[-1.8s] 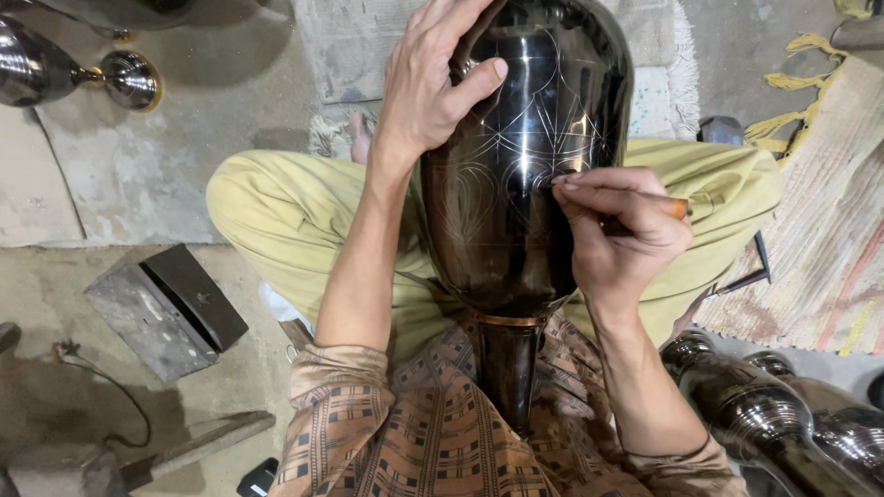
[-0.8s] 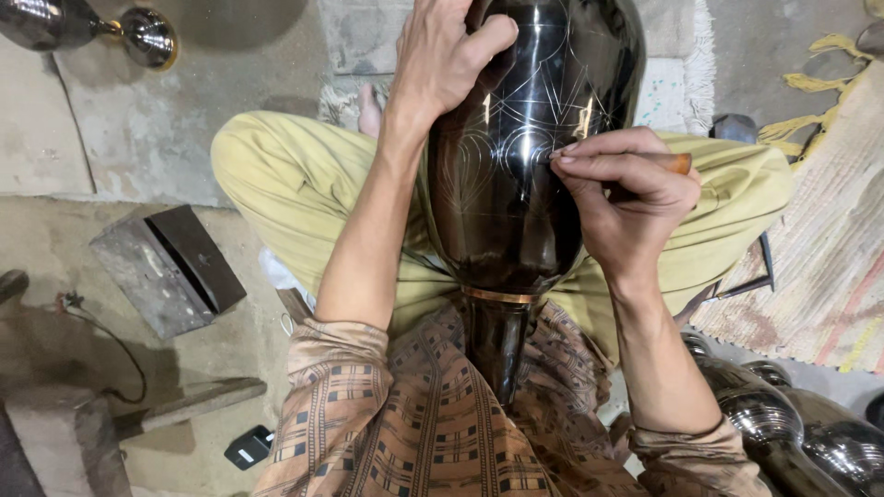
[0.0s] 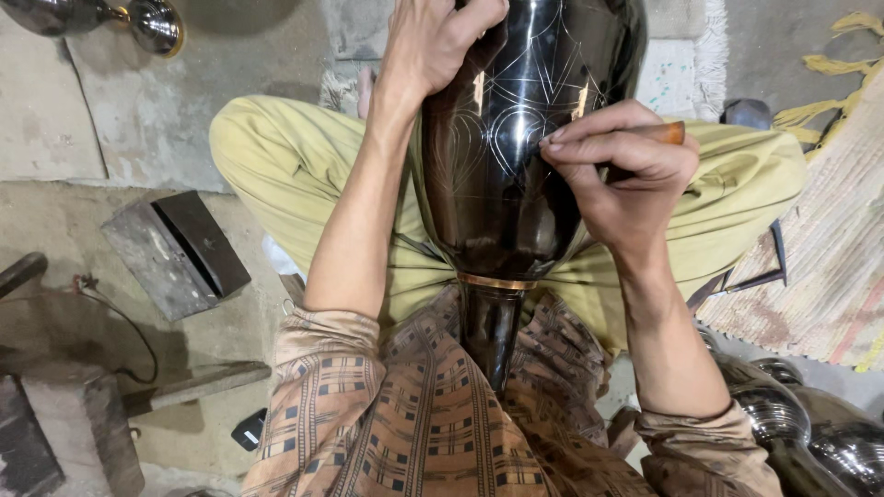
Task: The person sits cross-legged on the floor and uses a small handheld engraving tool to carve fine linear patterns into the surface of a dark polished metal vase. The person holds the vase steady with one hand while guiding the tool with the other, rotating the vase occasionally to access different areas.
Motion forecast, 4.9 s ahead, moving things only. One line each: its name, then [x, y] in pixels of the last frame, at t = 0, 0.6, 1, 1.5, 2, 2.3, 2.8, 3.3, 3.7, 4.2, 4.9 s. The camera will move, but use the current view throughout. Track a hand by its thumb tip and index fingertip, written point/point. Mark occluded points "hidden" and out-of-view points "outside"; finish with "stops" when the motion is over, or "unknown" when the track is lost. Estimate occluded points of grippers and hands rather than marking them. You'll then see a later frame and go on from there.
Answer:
engraving tool with orange wooden handle: [624, 138] [623, 143] [625, 145] [626, 144] [645, 69] [640, 69] [647, 77] [652, 90] [655, 100] [656, 115] [644, 148]
left hand: [495, 10]/[477, 3] [494, 9]/[476, 6] [493, 5]/[477, 12] [494, 3]/[479, 2] [497, 6]/outside [499, 6]/outside [499, 4]/outside [500, 0]/outside outside outside outside
right hand: [549, 146]/[555, 152] [552, 156]/[558, 162] [555, 157]/[561, 166] [562, 163]/[566, 173] [576, 98]/[583, 92] [570, 96]/[577, 104] [570, 99]/[582, 110] [574, 103]/[587, 105] [576, 111]/[591, 113] [581, 120]/[596, 120] [575, 134]/[589, 141]

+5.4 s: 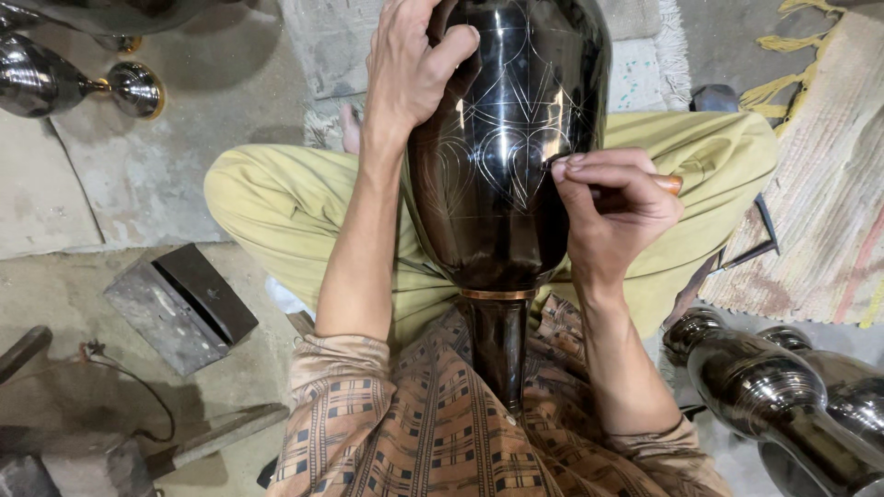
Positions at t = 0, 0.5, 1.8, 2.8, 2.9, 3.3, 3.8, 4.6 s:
large dark engraved metal vase: [503, 145] [498, 145] [497, 145] [498, 144] [497, 147] [499, 146] [498, 146] [493, 123]
engraving tool with orange wooden handle: [624, 177] [616, 186] [609, 200] [647, 209] [635, 241] [563, 322] [570, 311] [617, 127]
left hand: [467, 35]/outside [462, 39]/outside [462, 33]/[445, 8] [455, 37]/outside [453, 30]/outside [450, 13]/outside [449, 19]/outside [429, 36]/outside
right hand: [559, 165]/[572, 173] [552, 170]/[566, 178] [542, 182]/[558, 193] [602, 210]/[607, 206] [596, 241]/[590, 229] [502, 369]/[527, 329] [520, 362]/[554, 336] [566, 115]/[589, 93]

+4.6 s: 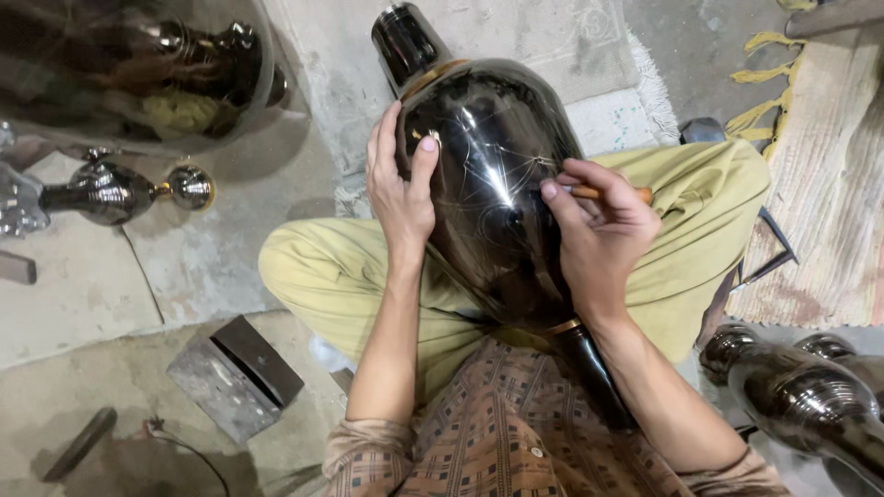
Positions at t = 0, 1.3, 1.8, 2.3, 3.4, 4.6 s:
engraving tool with orange wooden handle: [598, 193] [601, 198] [601, 200] [599, 198] [597, 161] [544, 129]
right hand: [554, 187]/[569, 168] [555, 191]/[556, 190] [553, 195]/[552, 190] [551, 195]/[549, 191] [559, 181]/[557, 173] [531, 180]/[529, 176]

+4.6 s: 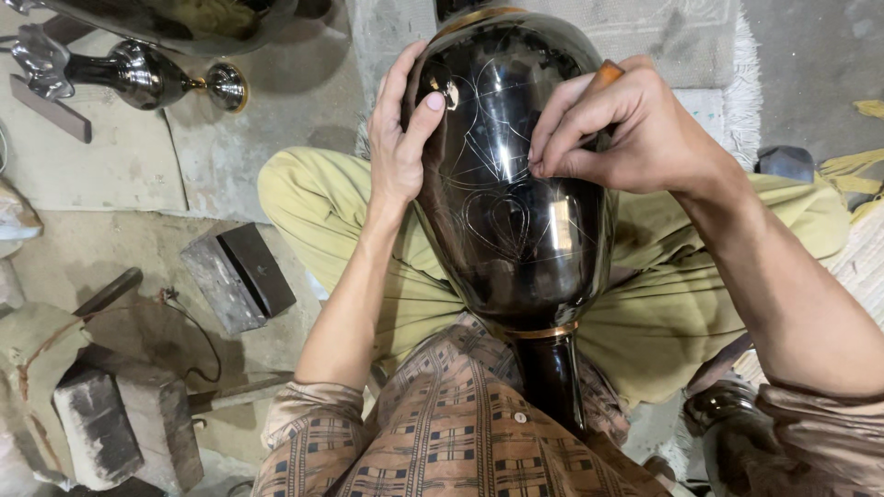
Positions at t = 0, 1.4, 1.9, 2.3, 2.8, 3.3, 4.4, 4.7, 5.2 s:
engraving tool with orange wooden handle: [577, 113] [607, 122] [626, 143] [628, 155] [629, 183] [630, 205] [633, 223] [631, 231] [625, 241]
right hand: [546, 170]/[542, 166] [562, 168]/[559, 173] [569, 172]/[570, 178] [562, 169]/[567, 173] [565, 183]/[571, 185] [568, 196]/[574, 200] [573, 204]/[580, 210] [572, 213]/[580, 221] [569, 219]/[576, 229]

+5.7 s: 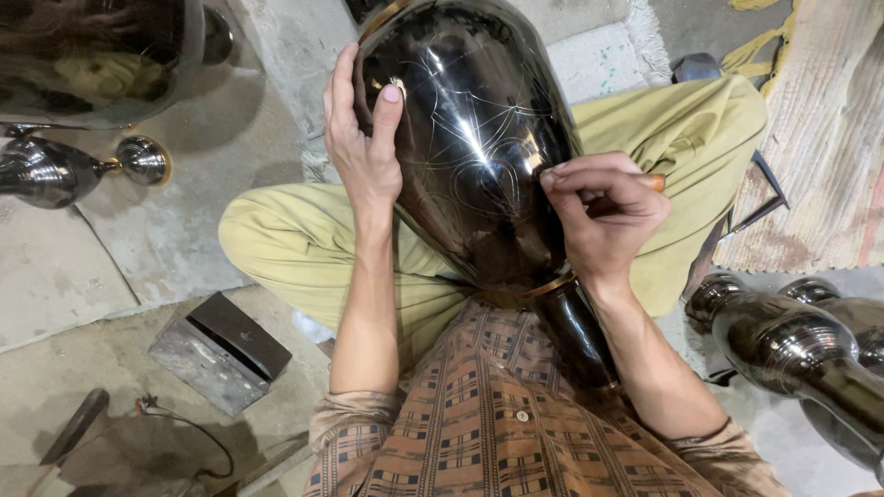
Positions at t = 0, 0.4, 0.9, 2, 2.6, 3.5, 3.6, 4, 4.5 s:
large dark engraved metal vase: [472, 148] [471, 146] [471, 147] [474, 145] [476, 152] [464, 192] [459, 196] [427, 192] [427, 192]
engraving tool with orange wooden handle: [609, 179] [606, 187] [606, 196] [605, 207] [603, 208] [606, 232] [625, 225] [676, 207] [637, 211]
left hand: [394, 87]/[351, 46] [395, 87]/[351, 45] [397, 88]/[352, 44] [401, 86]/[355, 42] [398, 83]/[353, 38] [545, 202]/[515, 108] [580, 263]/[562, 200] [594, 394]/[609, 372] outside
right hand: [551, 176]/[559, 184] [548, 182]/[558, 190] [549, 192]/[555, 201] [549, 202]/[551, 214] [547, 208]/[554, 220] [600, 231]/[615, 230] [630, 223]/[644, 225] [669, 206]/[688, 209] [627, 208]/[645, 206]

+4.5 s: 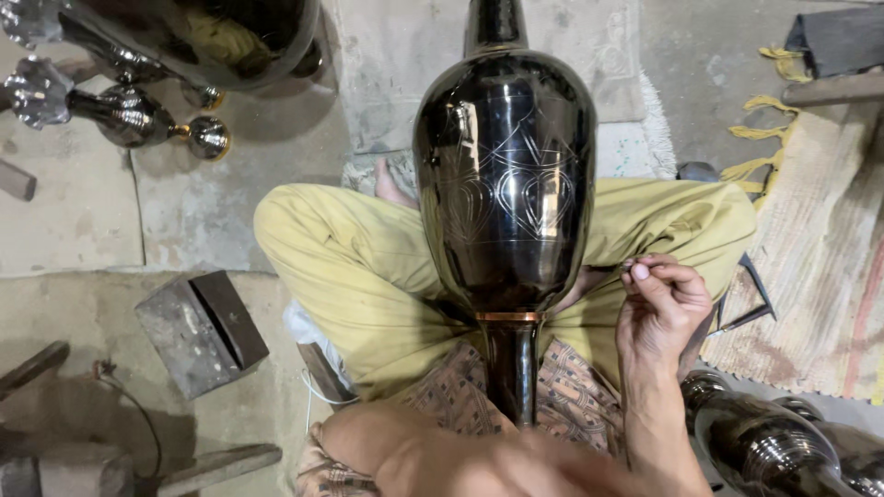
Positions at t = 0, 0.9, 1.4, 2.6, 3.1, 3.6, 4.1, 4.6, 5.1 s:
large dark engraved metal vase: [506, 188] [493, 183] [490, 180] [484, 182] [485, 183] [489, 184] [497, 184] [505, 183] [508, 185]
engraving tool with orange wooden handle: [649, 271] [593, 200] [581, 197] [578, 194] [579, 187] [582, 184] [585, 173] stops
left hand: outside [467, 211]/[425, 162] [463, 208]/[427, 160] [459, 208]/[425, 161] [458, 212]/[425, 161] [462, 211]/[428, 159] [469, 209]/[428, 156] stops
right hand: [640, 268]/[657, 268] [544, 183]/[552, 181] [534, 185]/[537, 184] [530, 191]/[533, 189] [533, 190]/[534, 189] [535, 189]/[536, 191] [537, 183]/[539, 187] [539, 183]/[541, 189] [538, 187]/[544, 193]

